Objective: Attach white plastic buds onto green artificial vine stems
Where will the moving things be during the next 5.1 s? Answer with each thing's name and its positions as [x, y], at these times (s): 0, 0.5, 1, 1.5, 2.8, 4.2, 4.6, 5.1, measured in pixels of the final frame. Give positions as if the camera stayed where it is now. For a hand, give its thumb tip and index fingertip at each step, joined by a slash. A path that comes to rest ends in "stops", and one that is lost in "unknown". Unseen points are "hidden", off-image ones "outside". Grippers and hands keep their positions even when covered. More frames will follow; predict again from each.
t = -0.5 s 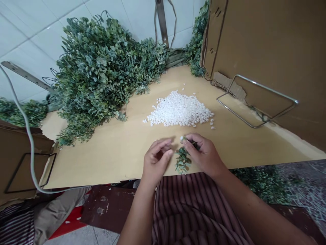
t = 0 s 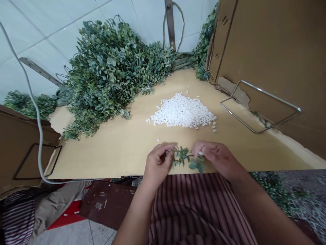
small white plastic bud: [201, 154] [182, 157] [181, 156] [185, 160] [188, 159] [189, 163] [190, 160] [184, 152]
small white plastic bud: [158, 140] [162, 140] [167, 140] [172, 140] [177, 142] hidden [181, 140] [182, 140]
left hand: [173, 151]/[178, 147] [169, 144]/[173, 139] [161, 140]/[164, 140] [175, 139]/[174, 138] [181, 141]/[179, 139] [183, 143]/[181, 141] [182, 143]/[179, 138] [183, 148]/[179, 148]
right hand: [200, 147]/[196, 160] [180, 148]/[178, 150] [180, 147]/[181, 154] [180, 146]/[181, 152] [184, 145]/[184, 153] [183, 145]/[184, 150] [184, 142]/[184, 148] [183, 145]/[183, 146]

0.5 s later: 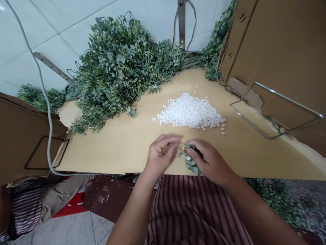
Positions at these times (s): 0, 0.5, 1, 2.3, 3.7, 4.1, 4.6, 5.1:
small white plastic bud: [188, 158] [187, 157] [191, 162] [195, 160] [196, 165] [197, 161] [191, 153] [186, 153]
small white plastic bud: [169, 140] [174, 140] [179, 140] [184, 142] hidden [189, 141] stops
left hand: [175, 144]/[180, 139] [167, 140]/[170, 139] [183, 140]/[181, 138] [189, 142]/[186, 140] [190, 144]/[188, 142] [190, 144]/[187, 139] [191, 149]/[186, 149] [187, 147]/[186, 146]
right hand: [187, 149]/[184, 151] [187, 147]/[188, 155] [187, 147]/[187, 153] [191, 146]/[191, 154] [191, 146]/[190, 152] [192, 143]/[191, 149] [191, 147]/[190, 147] [188, 149]/[186, 149]

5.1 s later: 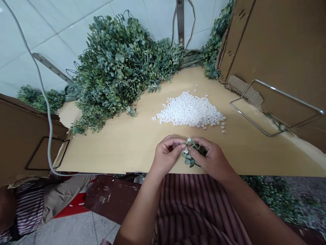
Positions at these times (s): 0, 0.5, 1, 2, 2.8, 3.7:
green artificial vine sprig: [191, 152] [192, 150] [192, 150] [195, 150] [199, 150] [198, 150]
small white plastic bud: [186, 151] [187, 147] [186, 148] [189, 146] [193, 146] [193, 147]
small white plastic bud: [189, 140] [192, 138] [192, 139] [197, 137] [198, 141] [199, 141]
left hand: [187, 145]/[186, 145] [159, 122]/[162, 122] [161, 121]/[163, 122] [191, 142]/[189, 137] [194, 142]/[190, 139] [195, 143]/[191, 139]
right hand: [189, 147]/[186, 148] [189, 145]/[189, 149] [190, 146]/[190, 152] [193, 144]/[191, 149] [198, 146]/[202, 154] [198, 147]/[202, 154]

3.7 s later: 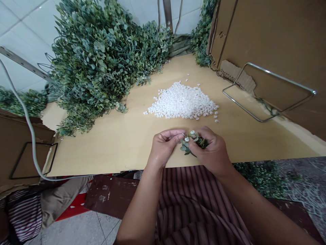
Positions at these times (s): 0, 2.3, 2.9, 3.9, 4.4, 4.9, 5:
green artificial vine sprig: hidden hidden [142, 79] [176, 131] [188, 143] [189, 147] [189, 147]
left hand: [188, 135]/[185, 132] [184, 112]/[179, 115] [177, 121]/[185, 122] [165, 134]/[166, 131] [169, 135]/[172, 133] [168, 118]/[172, 116] [166, 118]/[170, 118]
right hand: [192, 139]/[195, 146] [236, 156]/[237, 163] [143, 88]/[144, 86] [183, 128]/[185, 130] [201, 134]/[197, 136] [189, 131]/[192, 139] [191, 130]/[193, 139]

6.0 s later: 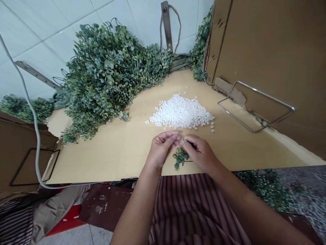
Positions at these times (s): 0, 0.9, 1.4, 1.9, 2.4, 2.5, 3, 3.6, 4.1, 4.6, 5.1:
green artificial vine sprig: [181, 156] [181, 154] [182, 156] [183, 151] [192, 150] [190, 151] [184, 147] [181, 143] [184, 146] [185, 148] [186, 148]
small white plastic bud: [178, 135] [181, 140] [183, 137] [186, 135] [203, 129] [203, 129] [199, 140] [189, 135] [190, 137] stops
small white plastic bud: hidden hidden hidden hidden hidden hidden hidden hidden [165, 128] [171, 133] [178, 137]
left hand: [181, 136]/[179, 133] [185, 140]/[182, 137] [187, 143]/[183, 140] [176, 142]/[177, 138] [194, 154]/[191, 145] [192, 151]/[188, 145] [179, 143]/[171, 136] [178, 141]/[171, 138] [163, 130]/[167, 128] [175, 131]/[174, 131] [183, 138]/[181, 135]
right hand: [182, 142]/[190, 150] [185, 143]/[193, 151] [185, 143]/[194, 153] [186, 138]/[188, 148] [200, 132]/[196, 137] [199, 133]/[196, 137] [185, 142]/[188, 136] [180, 141]/[180, 144] [181, 138]/[182, 142] [180, 139]/[186, 148] [182, 139]/[182, 144]

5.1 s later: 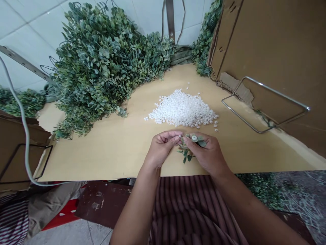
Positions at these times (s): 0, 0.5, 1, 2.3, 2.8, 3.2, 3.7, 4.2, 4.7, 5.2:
green artificial vine sprig: [188, 148] [188, 150] [188, 150] [185, 151] [184, 161] [185, 161] stops
left hand: [185, 138]/[183, 134] [186, 139]/[182, 135] [186, 140]/[182, 137] [183, 137]/[178, 137] [183, 144]/[180, 141] [175, 133]/[175, 130] [168, 122]/[173, 123] [184, 139]/[181, 133] [182, 139]/[181, 135] [186, 140]/[182, 138]
right hand: [184, 139]/[183, 144] [185, 140]/[184, 145] [185, 141]/[184, 145] [239, 142]/[197, 158] [180, 140]/[177, 138] [182, 140]/[184, 148] [182, 141]/[182, 147] [183, 142]/[183, 148] stops

